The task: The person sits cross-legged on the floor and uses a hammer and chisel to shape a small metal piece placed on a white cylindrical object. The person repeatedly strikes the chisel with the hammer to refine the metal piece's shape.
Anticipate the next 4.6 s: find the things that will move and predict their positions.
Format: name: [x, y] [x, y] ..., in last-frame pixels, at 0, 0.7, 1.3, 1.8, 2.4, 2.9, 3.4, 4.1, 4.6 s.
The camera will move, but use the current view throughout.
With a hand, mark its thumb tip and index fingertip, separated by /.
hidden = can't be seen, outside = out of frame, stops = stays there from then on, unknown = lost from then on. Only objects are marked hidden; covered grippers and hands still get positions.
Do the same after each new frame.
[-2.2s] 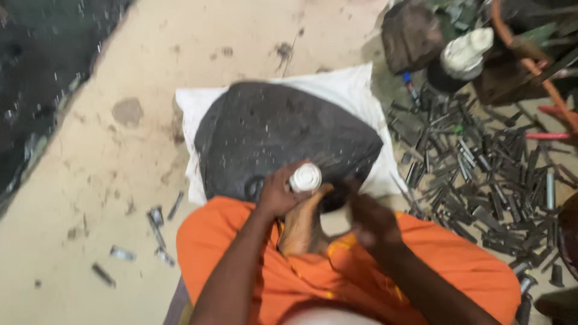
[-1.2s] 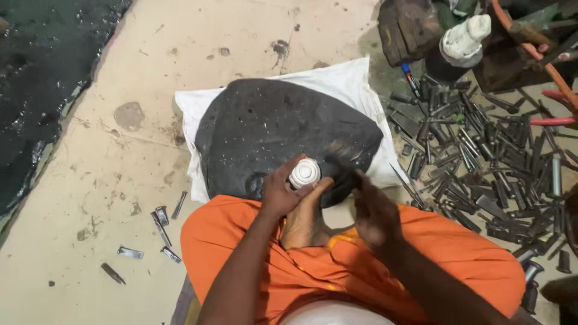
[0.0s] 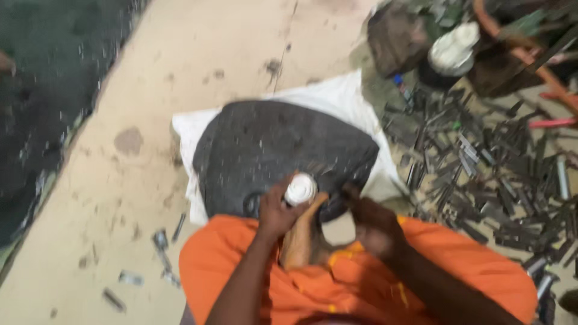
hammer with dark handle: [349, 195] [339, 196] [343, 203] [339, 198] [332, 211] [364, 241] [372, 212] [355, 175] [345, 153]
small steel chisel: hidden hidden hidden hidden hidden hidden [278, 165] [301, 177] [295, 176]
white ridged cylindrical workpiece: [300, 190] [300, 192] [299, 195] [298, 196] [296, 201] [285, 190] stops
left hand: [312, 200]/[295, 170] [312, 203]/[297, 172] [312, 206]/[295, 177] [310, 205]/[292, 178] [310, 208]/[292, 180] [264, 209]/[254, 190] [284, 164]/[283, 155] [306, 173]/[307, 164] [298, 172]/[301, 151]
right hand: [352, 218]/[347, 196] [346, 212]/[342, 194] [344, 222]/[340, 203] [337, 215]/[335, 197] [339, 219]/[338, 203] [369, 251]/[364, 254] [371, 224]/[370, 208] [362, 191]/[359, 170] [352, 165]/[351, 143]

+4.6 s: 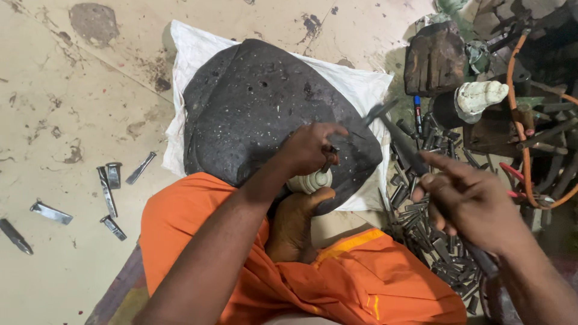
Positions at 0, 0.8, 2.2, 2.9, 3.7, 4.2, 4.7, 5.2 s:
hammer with dark handle: [419, 164] [388, 159] [358, 133] [348, 161] [336, 167] [348, 165] [421, 121] [420, 94]
small steel chisel: [328, 161] [325, 153] [315, 151] [311, 155] [300, 155] [302, 156] [317, 131] [333, 136]
left hand: [335, 158]/[347, 135] [332, 153]/[330, 122] [316, 147]/[312, 127] [312, 154]/[309, 137] [312, 152]/[303, 136] [315, 152]/[304, 136] [320, 131]/[311, 105] [336, 133]/[332, 102]
right hand: [428, 183]/[426, 155] [405, 182]/[395, 153] [389, 155]/[374, 120] [401, 187]/[375, 141] [399, 212]/[363, 163] [404, 216]/[361, 164] [455, 177]/[447, 127] [443, 127]/[429, 89]

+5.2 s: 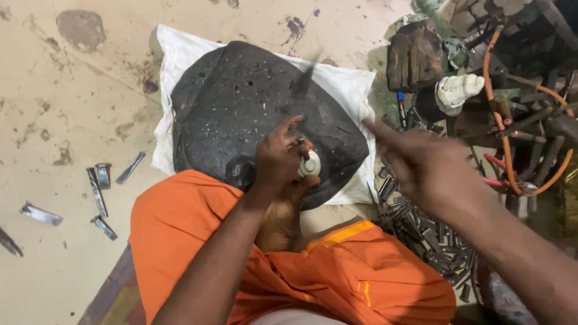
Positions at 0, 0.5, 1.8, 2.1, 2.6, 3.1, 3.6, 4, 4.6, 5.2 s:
hammer with dark handle: [359, 116] [381, 106] [390, 168] [394, 171] [399, 179] [415, 184] [416, 196] [393, 214] [403, 224] [379, 242]
small steel chisel: [303, 149] [307, 146] [325, 152] [330, 154] [335, 159] [340, 164] [346, 169] [349, 171] [353, 179] [356, 189]
left hand: [306, 146]/[300, 119] [307, 145]/[307, 116] [325, 155]/[333, 128] [328, 156]/[342, 133] [335, 158]/[351, 137] [340, 161]/[356, 142] [343, 165]/[365, 150] [349, 172]/[369, 154] [356, 183]/[373, 166] [356, 194]/[378, 183]
right hand: [380, 143]/[367, 112] [391, 138]/[382, 116] [408, 183]/[394, 162] [412, 186]/[404, 165] [414, 198]/[409, 178] [412, 208]/[412, 184] [411, 220]/[409, 200] [399, 232]/[395, 218] [400, 244]/[402, 222] [382, 265]/[387, 242]

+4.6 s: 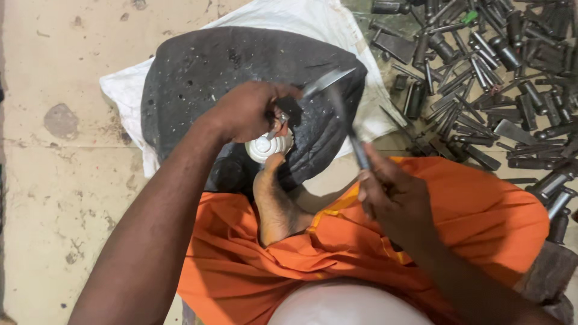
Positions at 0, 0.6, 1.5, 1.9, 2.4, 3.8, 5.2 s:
hammer with dark handle: [359, 152] [344, 184] [347, 194] [354, 192] [352, 200] [332, 180] [200, 109]
small steel chisel: [277, 125] [288, 135] [294, 150] [218, 124] hidden [179, 165] [223, 149]
white ridged cylindrical workpiece: [268, 144] [268, 144] [268, 144] [268, 144] [271, 153] [160, 203] [160, 203]
left hand: [282, 129]/[298, 95] [288, 142]/[317, 111] [281, 138]/[329, 114] [242, 135]/[244, 116] [286, 176]/[255, 137] [184, 164]/[182, 147] [223, 143]/[204, 126]
right hand: [360, 180]/[358, 148] [355, 210]/[356, 179] [353, 219]/[351, 192] [358, 217]/[358, 191] [354, 225]/[355, 199] [337, 208]/[340, 175] [236, 143]/[224, 105]

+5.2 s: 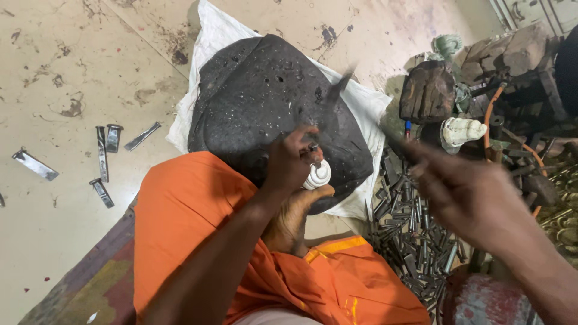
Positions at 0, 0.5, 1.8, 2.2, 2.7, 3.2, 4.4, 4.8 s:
hammer with dark handle: [396, 140] [391, 149] [459, 92] [418, 150] [442, 158] [455, 162] [421, 202] [433, 211]
small steel chisel: [314, 155] [316, 153] [328, 143] [339, 136] [348, 139] [351, 150] [357, 158] [360, 163]
left hand: [319, 152]/[318, 131] [314, 149]/[311, 131] [331, 140]/[328, 118] [343, 137]/[342, 112] [351, 144]/[360, 118] [357, 148]/[365, 120] [358, 156]/[380, 135] [363, 160]/[390, 142]
right hand: [418, 177]/[411, 150] [418, 180]/[402, 140] [501, 167]/[498, 129] [442, 174]/[436, 155] [457, 179]/[448, 162] [466, 192]/[451, 176] [438, 223]/[429, 204] [437, 235]/[431, 215]

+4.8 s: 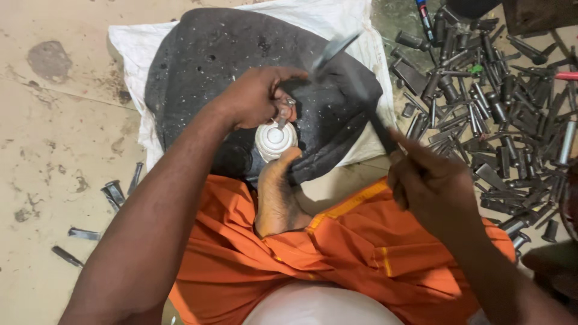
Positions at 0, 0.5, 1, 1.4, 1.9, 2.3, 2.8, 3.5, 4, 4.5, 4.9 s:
hammer with dark handle: [381, 132] [366, 167] [370, 205] [368, 212] [356, 203] [368, 200] [368, 167] [389, 78] [381, 101] [375, 138] [373, 159]
small steel chisel: [284, 115] [291, 120] hidden hidden hidden [221, 111] [269, 114] [272, 112] [278, 111] [281, 111] [286, 113]
white ridged cylindrical workpiece: [275, 140] [275, 140] [277, 143] [281, 150] [280, 140] stops
left hand: [285, 111]/[309, 70] [289, 115]/[322, 80] [257, 165]/[301, 127] [275, 175]/[293, 131] [293, 139]/[268, 124] [229, 121]/[226, 92] [276, 113]/[274, 108] [275, 113]/[272, 104] [279, 113]/[276, 102] [283, 115]/[278, 105] [286, 114]/[286, 107]
right hand: [393, 161]/[384, 137] [384, 189]/[378, 163] [379, 223]/[373, 206] [376, 231]/[370, 211] [365, 223]/[358, 204] [376, 221]/[372, 205] [381, 195]/[375, 166] [392, 118]/[380, 87] [392, 142]/[385, 117] [386, 165]/[380, 133] [379, 181]/[379, 153]

